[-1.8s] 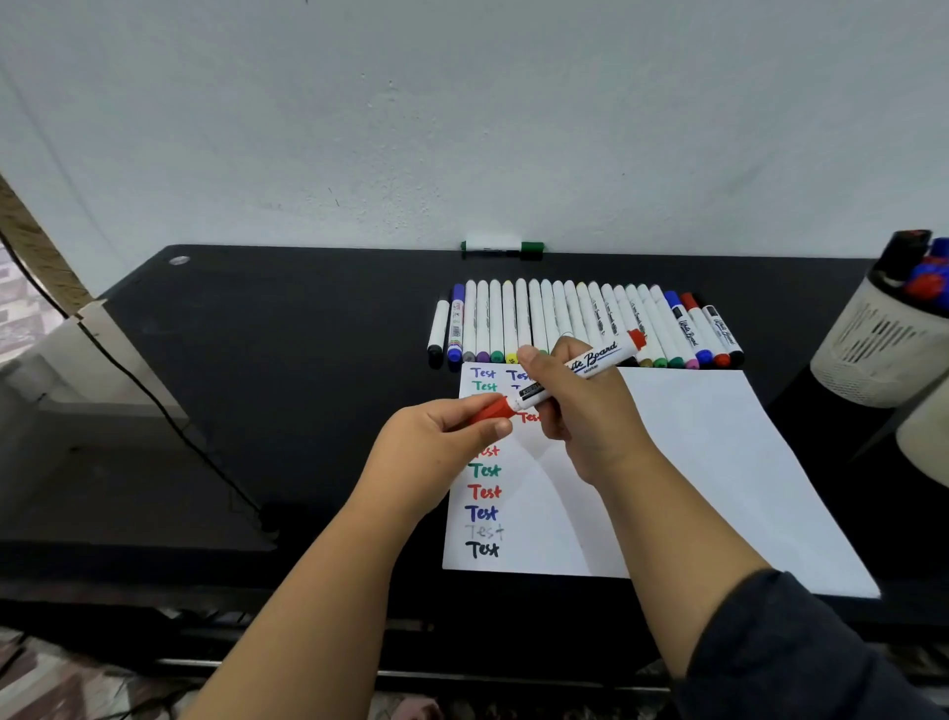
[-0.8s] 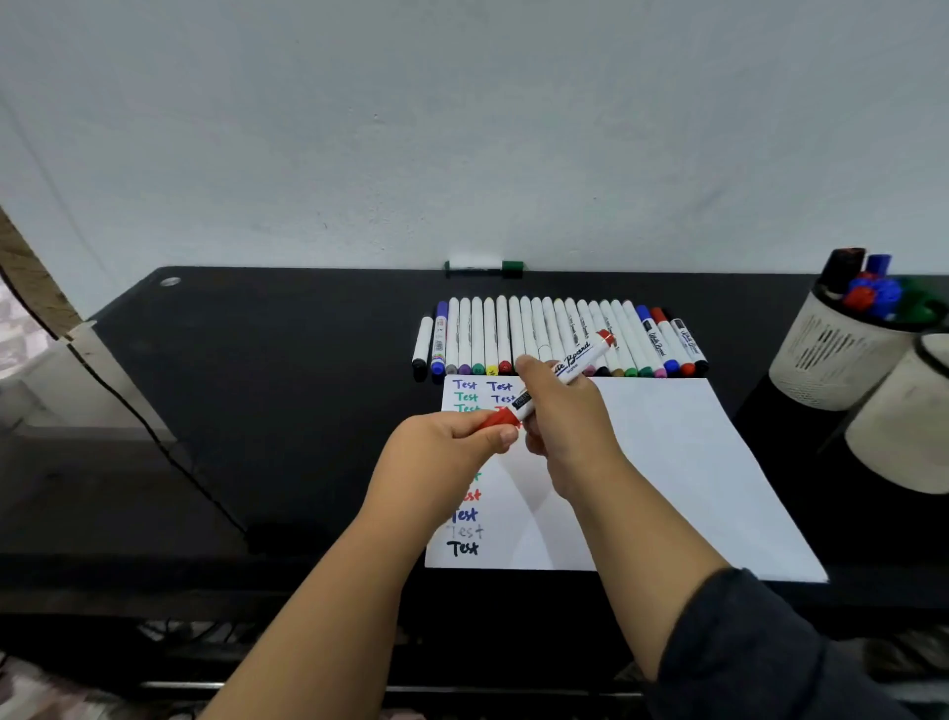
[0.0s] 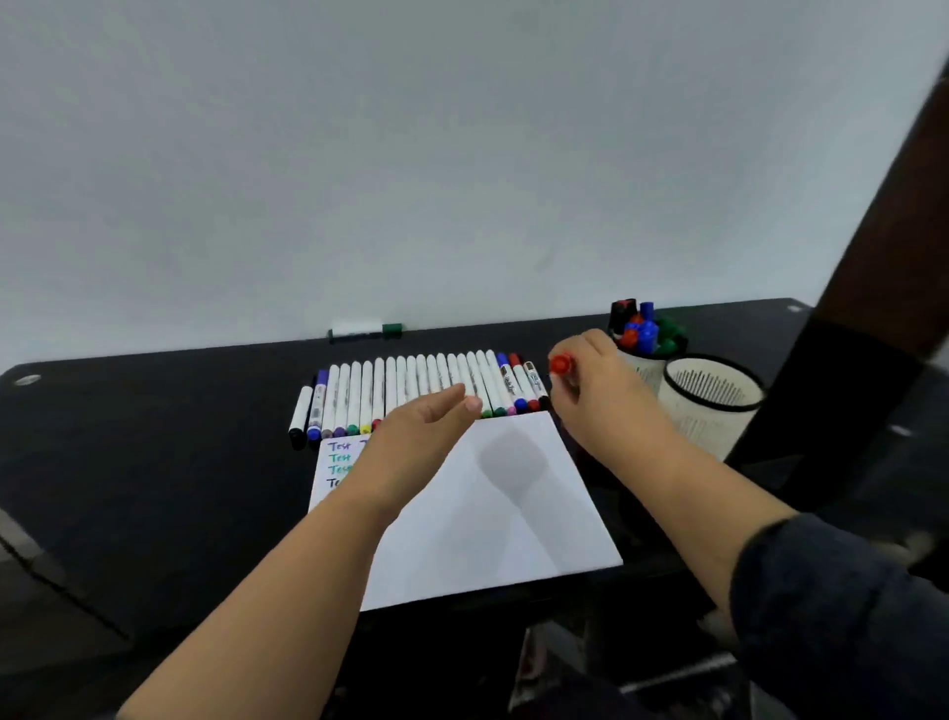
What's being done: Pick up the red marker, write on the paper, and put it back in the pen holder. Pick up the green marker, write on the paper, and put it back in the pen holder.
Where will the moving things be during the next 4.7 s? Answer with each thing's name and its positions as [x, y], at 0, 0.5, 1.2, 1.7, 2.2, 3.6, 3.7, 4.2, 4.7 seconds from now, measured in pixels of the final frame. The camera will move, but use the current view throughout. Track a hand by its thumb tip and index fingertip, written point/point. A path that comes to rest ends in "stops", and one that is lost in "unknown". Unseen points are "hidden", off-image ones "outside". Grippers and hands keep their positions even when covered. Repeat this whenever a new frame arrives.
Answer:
red whiteboard marker: [564, 365] [666, 333] [647, 323] hidden hidden hidden hidden hidden hidden
left hand: [479, 393]/[471, 376] [516, 424]/[496, 391] [515, 427]/[493, 392] [514, 427]/[494, 392] [517, 426]/[495, 390] [339, 410]/[332, 371] stops
right hand: [554, 368]/[548, 352] [654, 331]/[648, 323] [635, 323]/[645, 310] [630, 324]/[632, 328] [632, 323]/[635, 327] [366, 337]/[364, 326] [362, 337]/[358, 325] [376, 335]/[369, 324] [378, 335]/[367, 323]

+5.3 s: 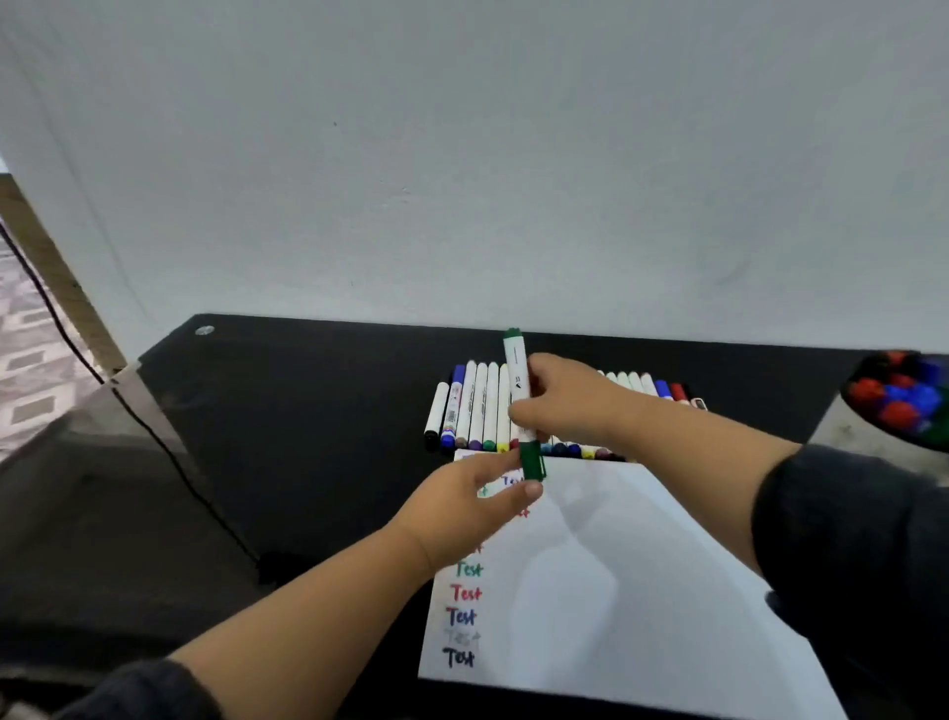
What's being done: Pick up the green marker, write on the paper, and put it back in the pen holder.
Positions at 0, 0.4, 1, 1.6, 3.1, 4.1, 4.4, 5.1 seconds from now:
green whiteboard marker: [522, 401] [517, 467] [545, 525] [540, 519] [604, 484] [575, 492] stops
green marker cap: [532, 460] [505, 545] [502, 599] [503, 594] [453, 503] [449, 508] stops
left hand: [542, 478]/[538, 445] [527, 572]/[541, 578] [525, 614]/[526, 610] [514, 613]/[522, 631] [468, 511]/[457, 477] [458, 513]/[452, 483] stops
right hand: [505, 409]/[505, 394] [496, 441]/[491, 467] [517, 510]/[518, 526] [515, 508]/[509, 537] [544, 475]/[557, 485] [531, 489]/[552, 510] [531, 498]/[555, 516] [541, 502]/[564, 518]

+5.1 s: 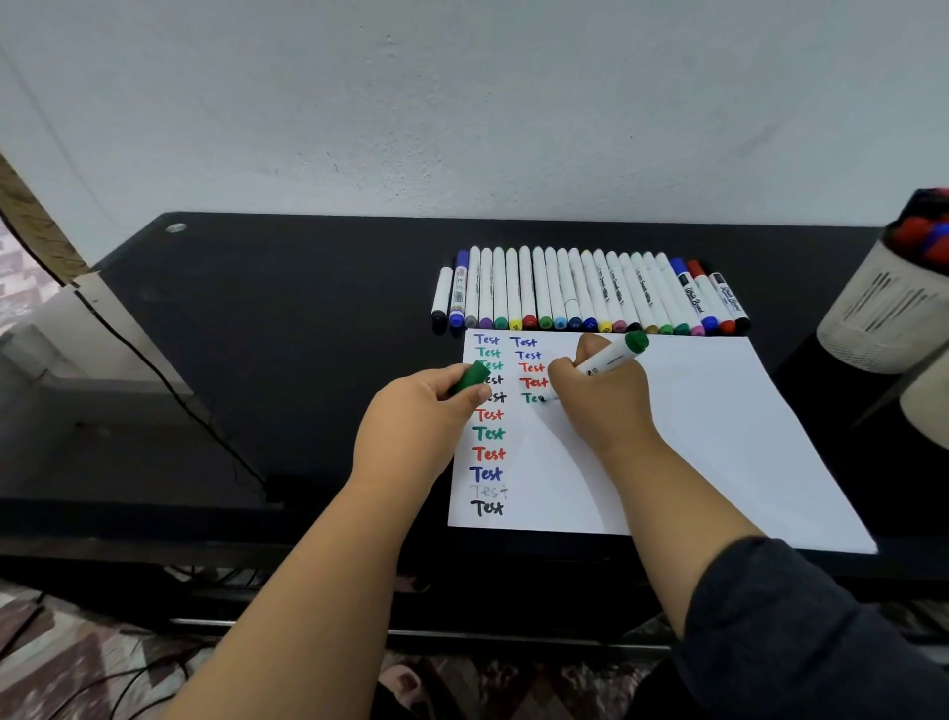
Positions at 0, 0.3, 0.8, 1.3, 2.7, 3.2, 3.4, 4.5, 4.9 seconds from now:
green whiteboard marker: [599, 361] [605, 359] [620, 350] [587, 353] [579, 357] [729, 332] [911, 293] outside outside
green marker cap: [472, 377] [472, 377] [486, 386] [510, 395] [518, 395] [672, 347] [902, 295] outside outside
left hand: [483, 378]/[472, 353] [483, 378]/[472, 353] [497, 391]/[492, 368] [527, 405]/[522, 371] [537, 393]/[526, 376] [714, 352]/[693, 316] [794, 329]/[766, 272] [726, 366]/[691, 312] [725, 365]/[690, 312]
right hand: [562, 365]/[590, 374] [570, 363]/[597, 370] [577, 351]/[605, 357] [535, 349]/[569, 365] [594, 337]/[609, 330] [735, 346]/[726, 309] [897, 293]/[880, 256] outside outside

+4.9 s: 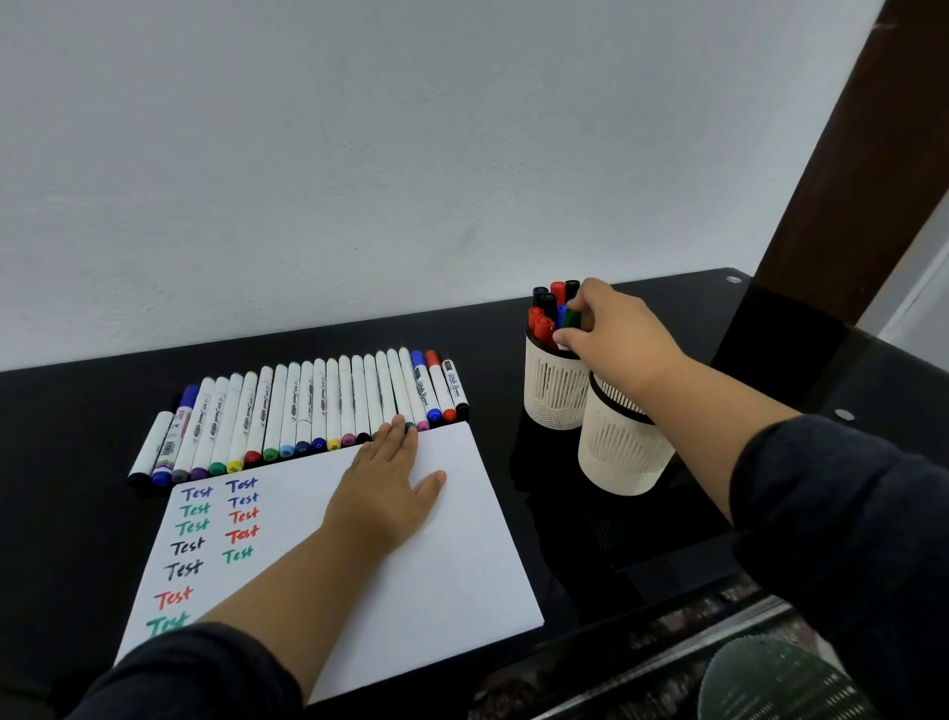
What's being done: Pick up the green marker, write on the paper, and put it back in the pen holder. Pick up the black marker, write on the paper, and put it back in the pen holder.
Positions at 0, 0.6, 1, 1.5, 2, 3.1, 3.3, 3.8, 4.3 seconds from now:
green whiteboard marker: [571, 322] [556, 323] [555, 327] stops
black whiteboard marker: [455, 384] [455, 384] [455, 384] [455, 384] [465, 387] [332, 486] [282, 517] [259, 535] [259, 543]
green marker cap: [572, 316] [556, 320] [555, 325] stops
black marker cap: hidden hidden hidden hidden hidden [264, 550] [209, 589] [169, 603] [182, 621]
left hand: [438, 459]/[409, 411] [438, 459]/[409, 410] [437, 459]/[411, 412] [437, 457]/[411, 409] [436, 457]/[412, 409] [291, 544]/[288, 512] [228, 580]/[233, 537] [167, 590]/[175, 533] [176, 614]/[185, 594]
right hand: [554, 328]/[568, 308] [553, 329]/[550, 310] [530, 332]/[538, 306] [475, 407]/[452, 371] [470, 407]/[473, 387] [341, 442]/[339, 458] [252, 486]/[251, 517] [198, 511]/[198, 538] [214, 543]/[212, 542]

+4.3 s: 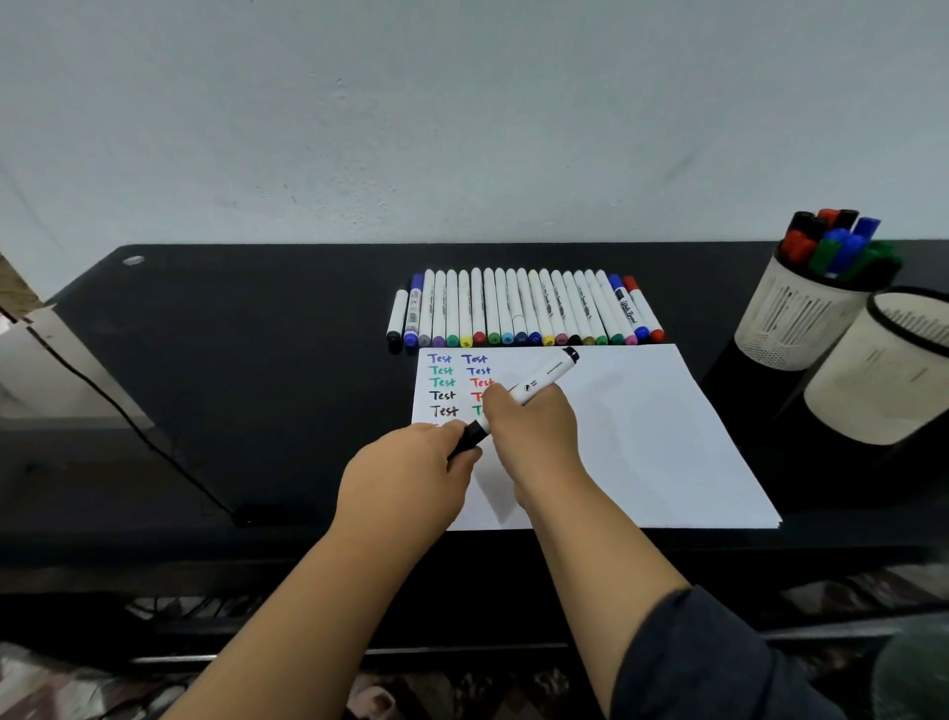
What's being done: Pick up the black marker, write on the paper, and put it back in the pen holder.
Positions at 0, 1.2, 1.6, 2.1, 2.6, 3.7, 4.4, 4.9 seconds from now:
black whiteboard marker: [515, 398] [554, 372] [539, 384] [537, 387] [540, 387] [560, 378] [520, 379] [531, 384]
black marker cap: [467, 438] [411, 410] [416, 407] [418, 405] [424, 407] [428, 410] [452, 412] [466, 412]
left hand: [477, 427]/[466, 419] [422, 407]/[413, 378] [424, 403]/[411, 378] [424, 403]/[410, 377] [429, 407]/[417, 380] [435, 409]/[426, 381] [462, 418]/[464, 384] [484, 409]/[480, 389]
right hand: [492, 385]/[485, 386] [501, 356]/[515, 375] [500, 380]/[523, 396] [498, 380]/[523, 396] [501, 385]/[529, 397] [520, 381]/[542, 388] [481, 341]/[485, 374] [506, 373]/[507, 381]

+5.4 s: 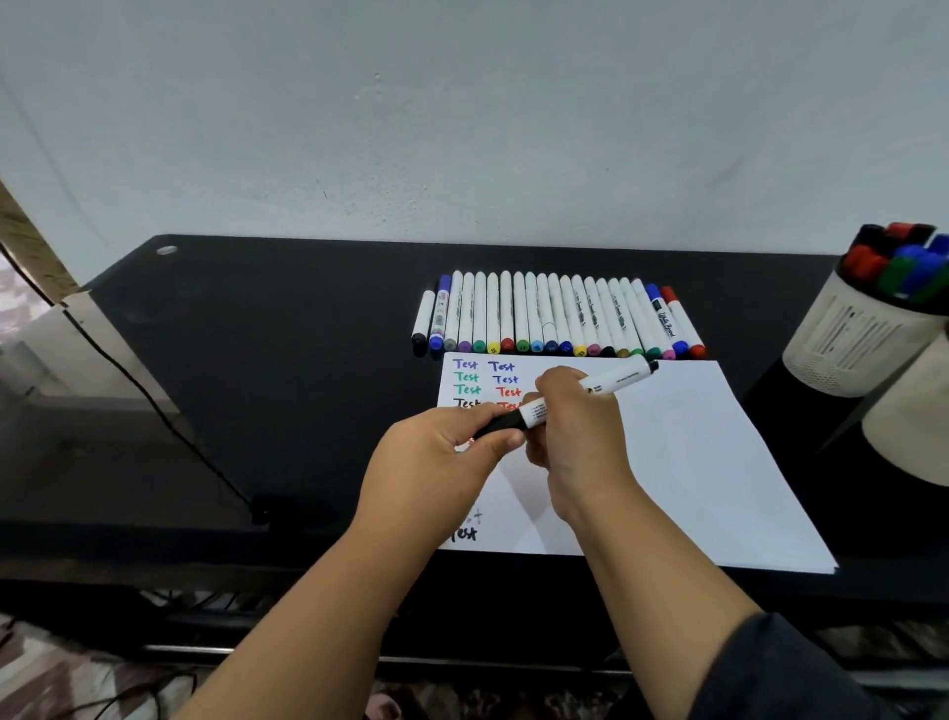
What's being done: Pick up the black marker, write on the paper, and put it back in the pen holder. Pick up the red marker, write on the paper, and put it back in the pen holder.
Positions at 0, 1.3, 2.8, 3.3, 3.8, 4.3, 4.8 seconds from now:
black whiteboard marker: [568, 398] outside outside stops
red whiteboard marker: [684, 322] [684, 322] [684, 322] [684, 320] [710, 318] [745, 384] [661, 420]
black marker cap: [501, 425] outside outside stops
left hand: [515, 422]/[520, 393] [709, 381]/[681, 334] [686, 395]/[662, 352] [685, 395]/[665, 350] [685, 398]/[663, 352] [707, 380]/[658, 321] [622, 443]/[605, 425]
right hand: [542, 380]/[535, 391] outside [797, 340]/[818, 341] [706, 336]/[686, 330] [729, 330]/[732, 321] [831, 363]/[811, 378] [737, 374]/[716, 379]

